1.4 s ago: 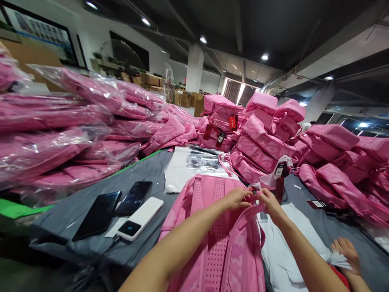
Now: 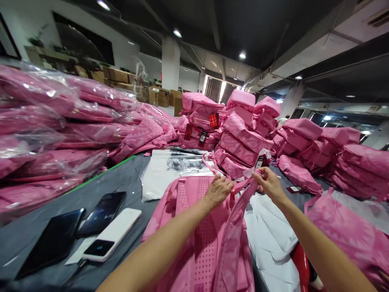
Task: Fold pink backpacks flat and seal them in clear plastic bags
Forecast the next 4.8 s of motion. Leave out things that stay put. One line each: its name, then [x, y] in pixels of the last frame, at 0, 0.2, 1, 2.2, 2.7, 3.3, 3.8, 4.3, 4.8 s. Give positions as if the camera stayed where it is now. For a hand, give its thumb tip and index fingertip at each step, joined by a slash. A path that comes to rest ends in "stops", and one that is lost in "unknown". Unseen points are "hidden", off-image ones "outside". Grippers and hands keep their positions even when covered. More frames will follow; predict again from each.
pink backpack: [202, 239] [205, 249] [197, 246] [194, 289] [208, 253] [207, 238] [206, 234] [206, 241] [202, 243]
left hand: [229, 189]/[235, 190] [213, 216]/[222, 210] [188, 248]/[185, 244] [194, 206]/[193, 201] [215, 214]/[206, 195] [212, 215]/[212, 198] [211, 210]/[211, 196] unknown
right hand: [250, 174]/[255, 175] [234, 173]/[236, 171] [207, 187]/[211, 176] [207, 201]/[212, 199] [216, 197]/[213, 191] [222, 198]/[220, 191] [193, 189]/[190, 184] [189, 187]/[185, 185] [199, 232]/[199, 217]

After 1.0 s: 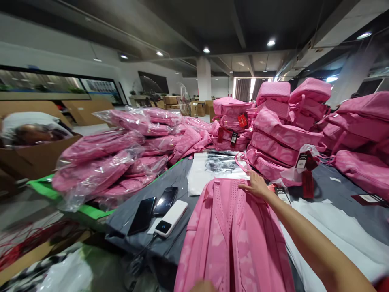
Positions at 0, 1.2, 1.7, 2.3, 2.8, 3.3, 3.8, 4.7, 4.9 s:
pink backpack: [231, 242] [232, 282] [244, 252] [242, 236] [241, 232] [241, 239] [237, 240] [245, 244] [243, 245]
left hand: [220, 242]/[219, 237] [228, 203]/[227, 198] [249, 214]/[239, 193] [246, 214]/[245, 197] [244, 209]/[244, 195] unknown
right hand: [239, 185]/[243, 175] [241, 199]/[245, 198] [250, 196]/[247, 190] [257, 198]/[254, 190] [226, 187]/[224, 182] [223, 185]/[219, 182] [234, 229]/[233, 214] [233, 241]/[225, 233] [234, 240]/[226, 233]

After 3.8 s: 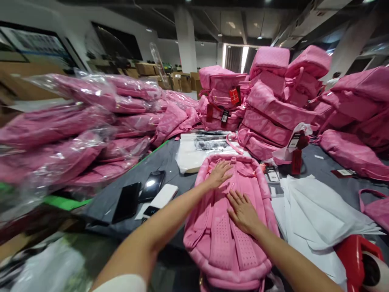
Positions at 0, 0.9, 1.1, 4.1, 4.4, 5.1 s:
pink backpack: [230, 217] [240, 229] [239, 230] hidden [232, 187] [232, 273]
clear plastic bag: [207, 148] [207, 148] [207, 148] [208, 150] [204, 147] [196, 187]
left hand: [229, 175]/[231, 168] [220, 245]/[219, 253] [222, 247]/[227, 256] unknown
right hand: [227, 208]/[225, 194] [227, 221]/[218, 215] [228, 220]/[219, 214] [208, 149]/[211, 149] [214, 135]/[216, 139] [206, 210]/[206, 199]

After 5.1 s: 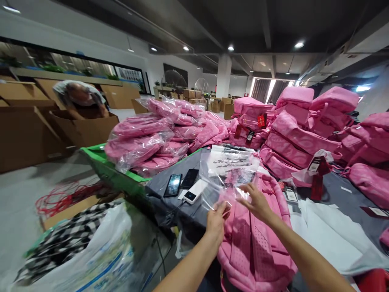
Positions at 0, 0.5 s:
clear plastic bag: [230, 180] [218, 183]
left hand: [230, 199]/[227, 204] [211, 209]/[204, 219]
right hand: [234, 199]/[234, 193] [232, 179]/[229, 184]

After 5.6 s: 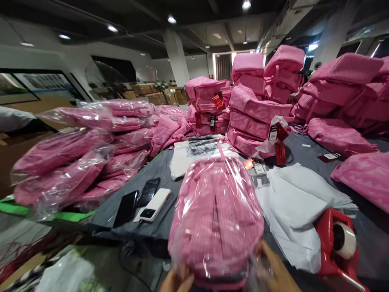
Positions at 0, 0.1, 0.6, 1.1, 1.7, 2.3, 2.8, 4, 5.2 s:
pink backpack: [217, 217] [217, 194] [216, 180] stops
clear plastic bag: [217, 221] [217, 199] [209, 200] stops
black and red hang tags: hidden hidden hidden hidden [260, 240] [233, 247] [243, 259] [257, 255] hidden
white tissue paper sleeve: [260, 274] [265, 272] [246, 245] [247, 247] [261, 226] [262, 240] [261, 250] [263, 252] hidden
left hand: [198, 254]/[194, 254] [208, 241]/[198, 244] [193, 242]/[198, 250] [244, 227]/[244, 231] [256, 225]/[250, 220] [241, 236]/[235, 237] [241, 231]/[241, 230] [249, 244]/[241, 243] unknown
right hand: [249, 258]/[249, 257] [248, 225]/[251, 225] [267, 245]/[268, 266] [245, 238]/[246, 224] [266, 234]/[256, 219] [279, 247]/[261, 221] [260, 252]/[256, 251] [264, 259]/[261, 261] unknown

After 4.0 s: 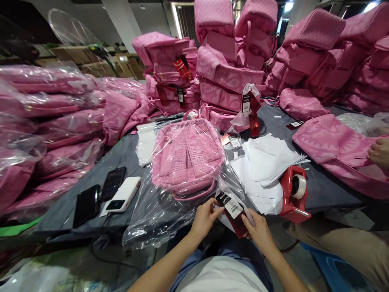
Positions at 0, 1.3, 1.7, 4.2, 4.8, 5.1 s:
clear plastic bag: [182, 178] [182, 178] [182, 178] [190, 183] [192, 185] [191, 180]
black and red hang tags: [234, 213] hidden [223, 234] hidden hidden hidden
white tissue paper sleeve: [238, 209] hidden [223, 225] hidden hidden hidden

